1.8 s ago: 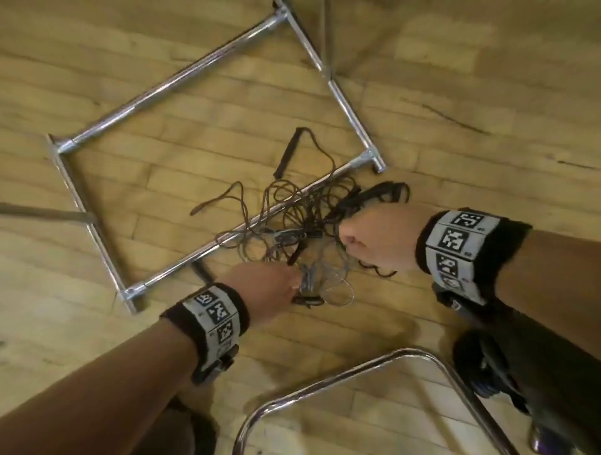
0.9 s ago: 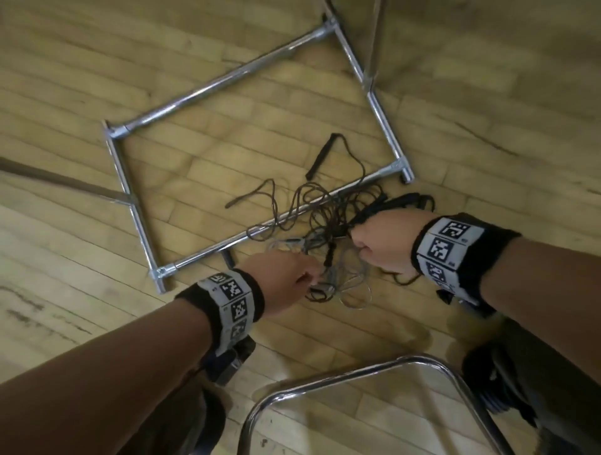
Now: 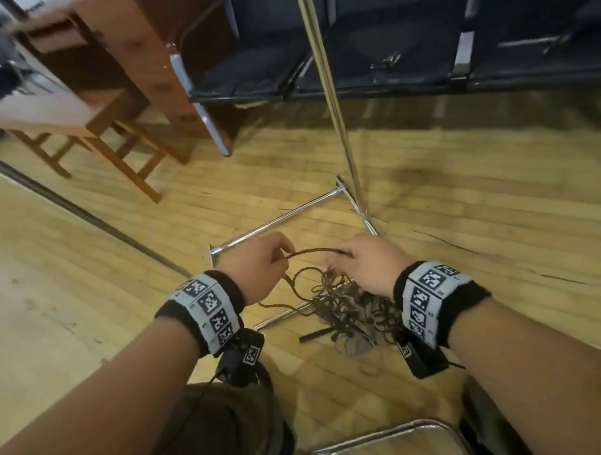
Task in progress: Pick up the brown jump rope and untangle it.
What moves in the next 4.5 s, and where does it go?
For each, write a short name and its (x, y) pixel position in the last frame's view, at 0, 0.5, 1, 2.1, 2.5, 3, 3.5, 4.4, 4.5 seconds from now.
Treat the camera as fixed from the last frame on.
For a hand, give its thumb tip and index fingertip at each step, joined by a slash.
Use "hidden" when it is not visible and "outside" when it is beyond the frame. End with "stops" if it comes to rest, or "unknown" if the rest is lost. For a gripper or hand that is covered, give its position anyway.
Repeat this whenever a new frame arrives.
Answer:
brown jump rope: (312, 274) (325, 248) (293, 227) (299, 234) (304, 240) (312, 228) (312, 260) (314, 229) (316, 238)
left hand: (288, 256)/(297, 251) (337, 255)/(331, 251) (266, 197)/(279, 203) (268, 195)/(282, 200) (273, 205)/(279, 205) (259, 190)/(272, 181) (303, 220)/(315, 247) (278, 201)/(291, 223) (308, 224)/(318, 238)
right hand: (326, 254)/(341, 273) (300, 196)/(305, 217) (293, 224)/(289, 247) (295, 227)/(288, 243) (309, 247)/(320, 264) (303, 270)/(314, 280) (297, 231)/(304, 247) (310, 229)/(311, 243) (308, 214)/(309, 229)

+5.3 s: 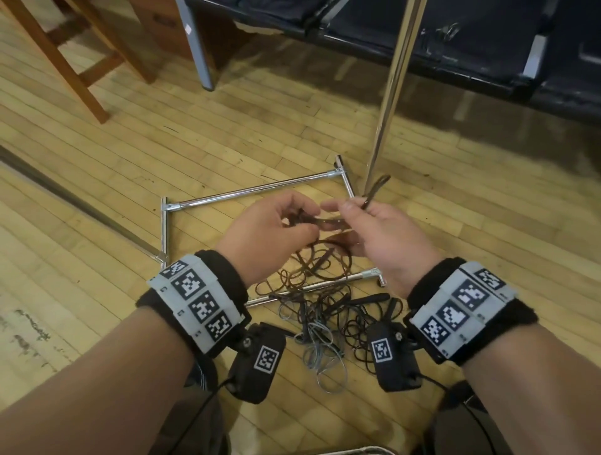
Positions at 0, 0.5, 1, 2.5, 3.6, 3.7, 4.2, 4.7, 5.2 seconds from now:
brown jump rope: (321, 230) (329, 225) (322, 244) (303, 223) (308, 225) (311, 231) (331, 239) (317, 246) (323, 247)
left hand: (315, 228)/(319, 214) (270, 240)/(285, 237) (307, 235)/(327, 208) (296, 252)/(317, 251) (321, 224)/(329, 230) (306, 202)/(323, 209) (321, 255)/(330, 234) (315, 260)/(325, 250) (317, 262)/(321, 242)
right hand: (342, 202)/(322, 206) (469, 156)/(440, 161) (336, 224)/(332, 227) (391, 175)/(383, 183) (384, 167)/(360, 162) (344, 213)/(327, 189) (334, 207)/(317, 221) (321, 218)/(317, 206) (336, 218)/(329, 220)

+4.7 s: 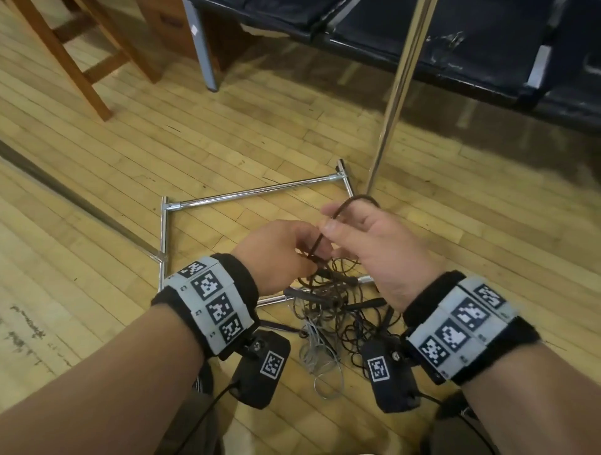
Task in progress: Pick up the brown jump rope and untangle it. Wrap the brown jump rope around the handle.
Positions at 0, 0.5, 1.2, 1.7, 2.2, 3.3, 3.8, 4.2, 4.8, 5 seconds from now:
brown jump rope: (319, 251) (325, 252) (327, 245) (302, 257) (307, 255) (305, 235) (346, 297) (340, 260) (320, 237) (327, 250)
left hand: (316, 265)/(326, 256) (318, 268)/(323, 247) (343, 260)/(342, 255) (310, 170)/(333, 225) (296, 241)/(327, 209) (157, 183)/(162, 168) (357, 273)/(354, 257) (349, 223)/(338, 244) (305, 232)/(314, 199) (354, 255)/(351, 268)
right hand: (323, 224)/(320, 212) (338, 224)/(331, 225) (342, 209)/(335, 211) (317, 247)/(315, 264) (367, 276)/(371, 304) (459, 239)/(461, 273) (407, 246)/(396, 273) (419, 265)/(419, 282) (385, 252)/(383, 279) (350, 247)/(352, 279)

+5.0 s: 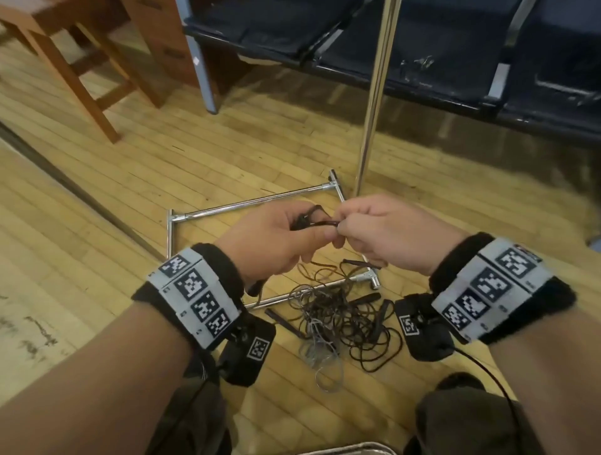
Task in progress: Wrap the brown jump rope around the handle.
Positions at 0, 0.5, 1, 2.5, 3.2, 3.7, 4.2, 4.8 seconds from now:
brown jump rope: (315, 225) (285, 206) (329, 231) (301, 225) (297, 213) (317, 248) (341, 256) (337, 244)
left hand: (335, 228)/(334, 239) (211, 187)/(215, 193) (342, 219)/(342, 239) (257, 175)/(261, 182) (275, 164)/(279, 172) (333, 238)/(331, 228) (364, 256)/(356, 230) (341, 255)/(347, 248)
right hand: (332, 222)/(335, 246) (458, 250)/(473, 273) (344, 213)/(342, 227) (409, 235)/(416, 253) (377, 253)/(382, 272) (361, 218)/(359, 239) (345, 221)/(349, 241) (337, 220)/(341, 241)

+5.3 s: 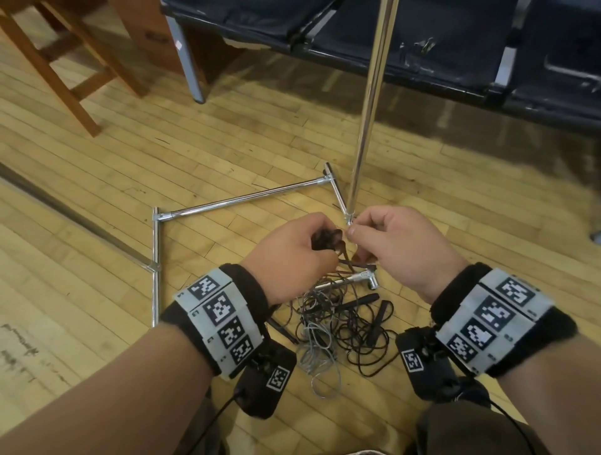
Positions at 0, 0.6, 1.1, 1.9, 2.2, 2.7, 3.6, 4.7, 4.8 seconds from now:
brown jump rope: (331, 246) (309, 214) (262, 207) (302, 223) (317, 223) (323, 220) (331, 263) (349, 269) (349, 267)
left hand: (336, 257)/(340, 244) (299, 199)/(306, 204) (235, 157)/(251, 163) (288, 176)/(299, 178) (303, 184)/(312, 182) (287, 186)/(295, 176) (336, 292)/(326, 266) (353, 290)/(352, 266) (348, 288)/(345, 275)
right hand: (348, 229)/(346, 240) (338, 249)/(345, 270) (359, 265)/(364, 291) (330, 259)/(349, 176) (330, 259)/(325, 224) (351, 189)/(337, 201) (328, 236)/(327, 246) (352, 235)/(355, 258) (361, 236)/(363, 251)

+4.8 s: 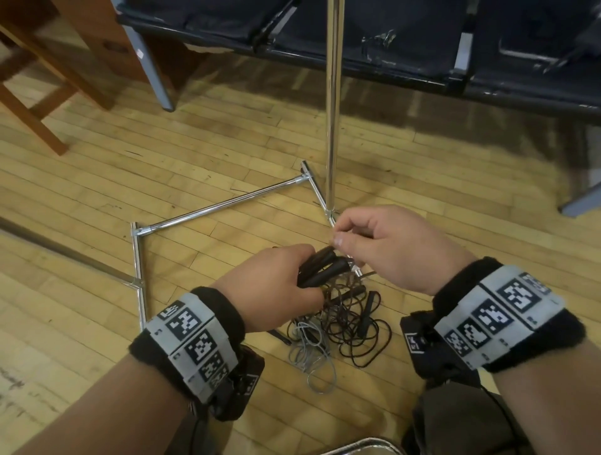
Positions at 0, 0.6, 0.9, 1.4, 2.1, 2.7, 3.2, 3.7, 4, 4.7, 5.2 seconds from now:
brown jump rope: (322, 266) (318, 248) (309, 252) (343, 284) (298, 225) (346, 290) (287, 244) (351, 285) (333, 248) (343, 323) (334, 282)
left hand: (325, 287)/(320, 274) (320, 275)/(317, 265) (311, 267)/(299, 265) (326, 296)/(334, 281) (309, 237)/(301, 244) (339, 306)/(343, 300) (278, 252)/(277, 251) (345, 300)/(338, 306) (336, 273)/(332, 273) (331, 323)/(322, 331) (324, 284)/(319, 271)
right hand: (330, 235)/(334, 250) (342, 228)/(343, 246) (337, 261)/(324, 253) (339, 250)/(345, 257) (321, 229)/(335, 263) (342, 230)/(352, 244) (302, 288)/(314, 302) (338, 260)/(345, 262) (338, 237)/(330, 254) (322, 312)/(342, 307) (322, 271)/(336, 294)

